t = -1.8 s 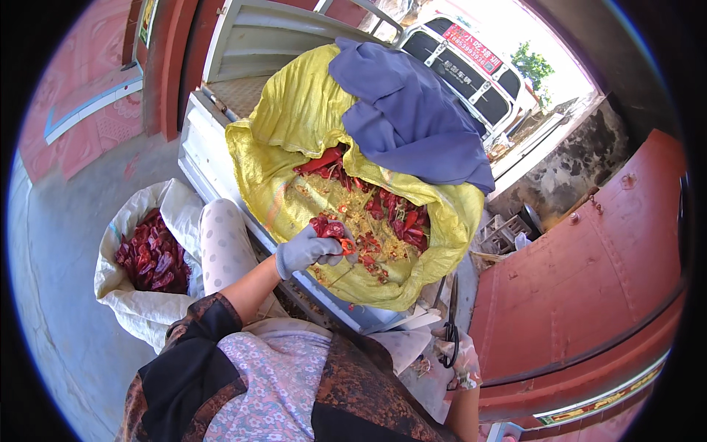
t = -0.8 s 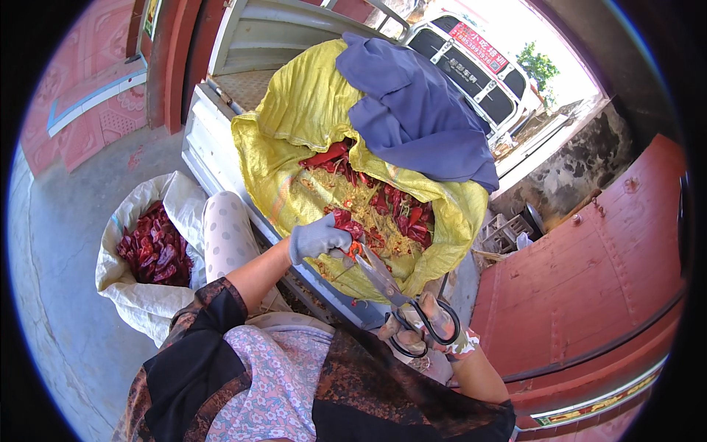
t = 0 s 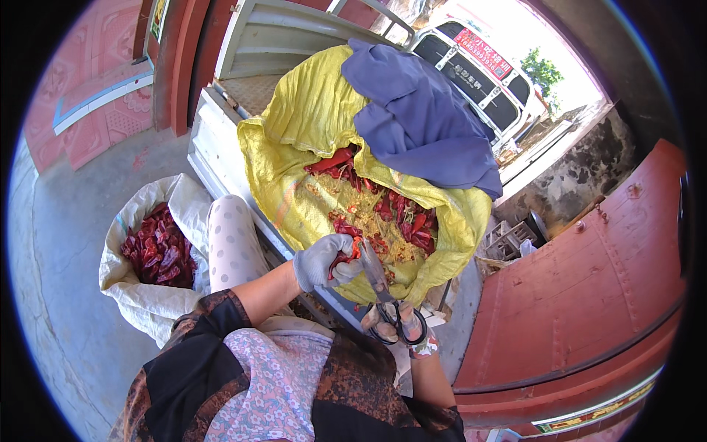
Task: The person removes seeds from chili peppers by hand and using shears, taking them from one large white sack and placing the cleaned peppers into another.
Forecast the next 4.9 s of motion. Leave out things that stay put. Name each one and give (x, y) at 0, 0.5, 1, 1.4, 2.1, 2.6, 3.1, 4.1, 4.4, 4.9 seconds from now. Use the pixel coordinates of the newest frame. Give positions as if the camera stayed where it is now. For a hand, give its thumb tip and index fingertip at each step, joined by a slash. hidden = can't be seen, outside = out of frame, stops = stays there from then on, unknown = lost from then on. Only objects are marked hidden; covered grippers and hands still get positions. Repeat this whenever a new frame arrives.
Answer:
black-handled metal shears: (386, 298) (391, 302) (409, 294) (412, 286) (404, 288) (408, 286) (405, 286) (401, 292) (415, 293) (467, 321)
left hand: (354, 251)/(355, 262) (357, 263)/(354, 269) (344, 252)/(348, 264) (353, 255)/(342, 265) (351, 254)/(344, 265) (353, 255)/(342, 266) (352, 265)/(341, 259) (351, 248)/(345, 262) (347, 246)/(339, 261) (332, 248)/(340, 253)
right hand: (408, 312)/(371, 323) (412, 316)/(380, 327) (391, 318)/(415, 302) (401, 313)/(434, 294) (391, 311)/(408, 296) (397, 312)/(420, 292) (398, 311)/(423, 294) (385, 302)/(387, 295) (401, 310)/(419, 305) (454, 329)/(465, 332)

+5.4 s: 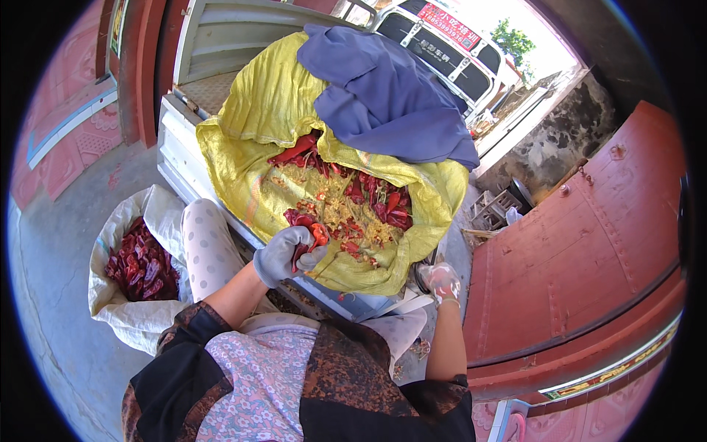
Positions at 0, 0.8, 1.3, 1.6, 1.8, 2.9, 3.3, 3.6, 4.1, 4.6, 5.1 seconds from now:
black-handled metal shears: (424, 273) (409, 278) (409, 278) (409, 278) (409, 278) (409, 278) (417, 276) (428, 280) (409, 304) (388, 274) (380, 268)
handful of dried red chilies: (313, 236) (316, 235) (325, 220) (325, 220) (326, 223) (318, 225) stops
left hand: (308, 241)/(310, 252) (316, 244)/(330, 243) (343, 234)/(350, 226) (348, 237)/(351, 233) (348, 240)/(349, 232) (343, 239)/(341, 232) (342, 238)/(340, 230) (341, 238)/(338, 228) (341, 242)/(341, 232) (336, 242)/(346, 232) (334, 236)/(327, 234)
right hand: (420, 270)/(432, 275) (400, 226)/(405, 222) (366, 235)/(364, 219) (349, 239)/(357, 211) (348, 242)/(353, 213) (365, 225)/(358, 225) (422, 276)/(430, 266) (429, 292)/(434, 288) (397, 322)/(414, 302) (383, 302)/(412, 281) (375, 292)/(405, 276)

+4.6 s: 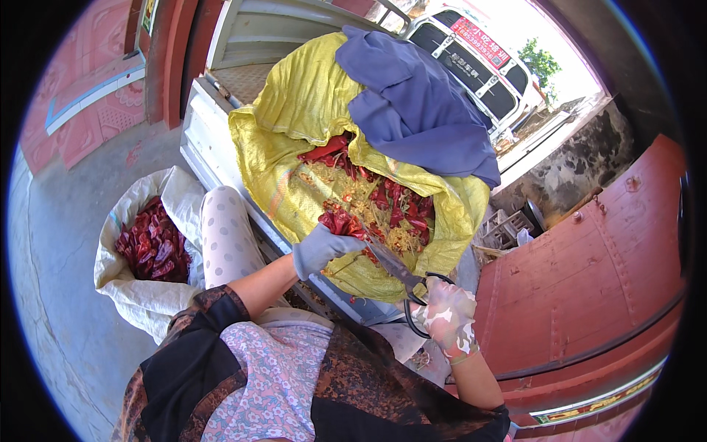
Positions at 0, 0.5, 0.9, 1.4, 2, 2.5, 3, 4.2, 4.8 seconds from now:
black-handled metal shears: (410, 281) (402, 274) (392, 274) (393, 278) (395, 273) (409, 281) (450, 304) (434, 289) (434, 289)
left hand: (360, 244)/(371, 235) (357, 238)/(350, 236) (357, 229)/(353, 227) (360, 235)/(353, 234) (368, 246)/(368, 240) (359, 243)/(356, 234) (338, 237)/(343, 219) (216, 195)/(213, 176) (360, 242)/(366, 216)
right hand: (398, 308)/(427, 290) (391, 297)/(421, 285) (376, 290)/(403, 286) (375, 295)/(392, 290) (378, 290)/(405, 281) (398, 293)/(404, 295) (448, 311)/(454, 320) (392, 214)/(409, 217) (361, 235)/(366, 237)

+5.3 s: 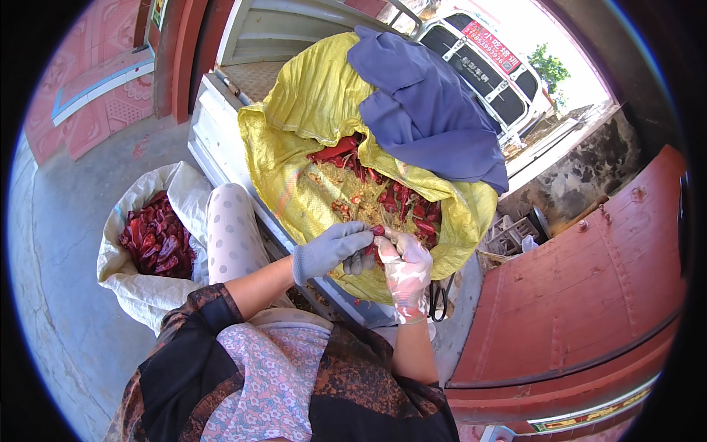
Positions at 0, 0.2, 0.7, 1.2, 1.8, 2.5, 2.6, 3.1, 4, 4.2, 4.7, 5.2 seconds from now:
handful of dried red chilies: (376, 232) (375, 242) (371, 254) (375, 255) (372, 250) (373, 259) (374, 259) (369, 256) (354, 237) (352, 230) (375, 245) (370, 258)
left hand: (370, 238)/(372, 252) (371, 239)/(373, 255) (378, 265)/(383, 253) (370, 268)/(372, 262) (372, 264)/(365, 265) (373, 270)/(360, 285) (373, 270)/(360, 285) (368, 270)/(363, 277) (358, 247)/(367, 252) (356, 239)/(365, 240) (373, 253)/(378, 237) (375, 275)/(376, 260)
right hand: (379, 242)/(387, 232) (379, 244)/(389, 234) (378, 245)/(387, 242) (380, 248)/(381, 248) (380, 245)/(379, 242) (379, 247)/(373, 245) (379, 248)/(374, 245) (378, 243)/(369, 240) (403, 228)/(403, 225) (391, 214)/(401, 220) (397, 262)/(400, 256) (387, 261)/(385, 262)

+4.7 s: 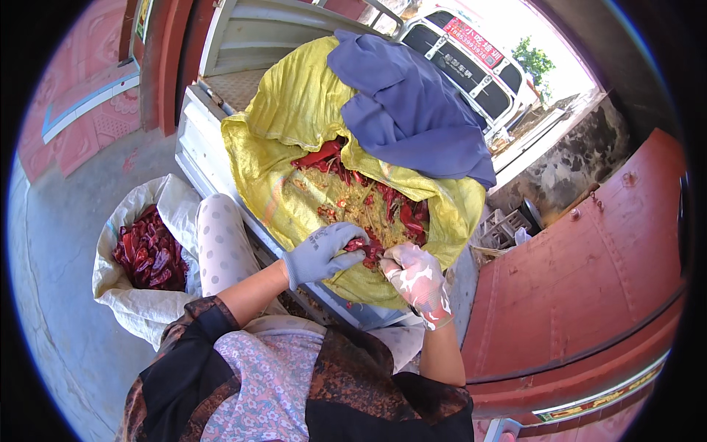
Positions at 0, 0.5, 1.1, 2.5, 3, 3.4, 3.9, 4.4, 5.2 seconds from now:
handful of dried red chilies: (362, 248) (359, 261) (354, 253) (332, 244) (339, 246) (205, 185) (136, 236) hidden hidden
left hand: (360, 256)/(365, 240) (365, 278)/(364, 263) (355, 272)/(359, 269) (342, 258)/(350, 247) (347, 263)/(354, 254) (213, 196)/(215, 180) (156, 249)/(145, 225) (256, 229)/(260, 205) (342, 259)/(350, 253)
right hand: (386, 263)/(389, 257) (376, 263)/(374, 264) (367, 264)/(373, 252) (405, 241)/(418, 240) (406, 246)/(410, 250) (409, 233)/(415, 241) (425, 243)/(427, 246) (434, 233)/(433, 233) (416, 228)/(415, 224)

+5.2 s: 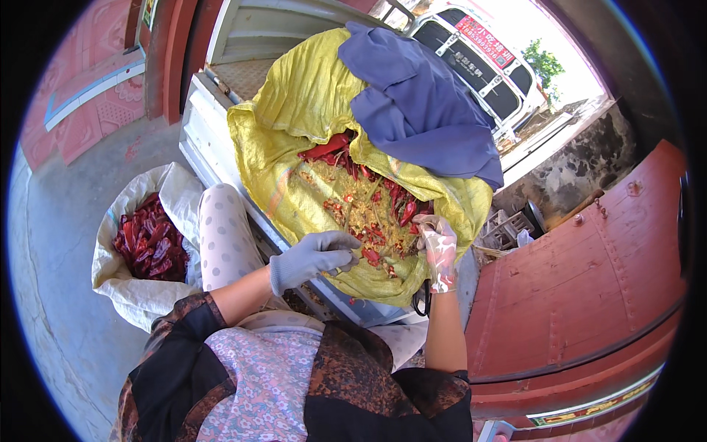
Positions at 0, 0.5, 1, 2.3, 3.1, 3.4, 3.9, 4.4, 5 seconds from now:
handful of dried red chilies: hidden (378, 240) (385, 241) (379, 246) (357, 259) (353, 257) (363, 252) (348, 243) (354, 240)
single dried red chili: hidden hidden hidden hidden hidden hidden hidden (410, 210) (382, 243)
left hand: (347, 255)/(355, 248) (377, 248)/(374, 253) (377, 247)/(377, 247) (379, 241)/(383, 237) (373, 247)/(378, 255) (373, 252)/(364, 267) (369, 258)/(370, 266) (364, 240)/(364, 247) (373, 246)/(375, 241)
right hand: (423, 225)/(422, 222) (382, 246)/(384, 240) (410, 240)/(393, 232) (385, 256)/(395, 252) (378, 240)/(376, 231) (372, 245)/(371, 235) (387, 236)/(377, 235) (401, 217)/(417, 222) (370, 259)/(371, 269)

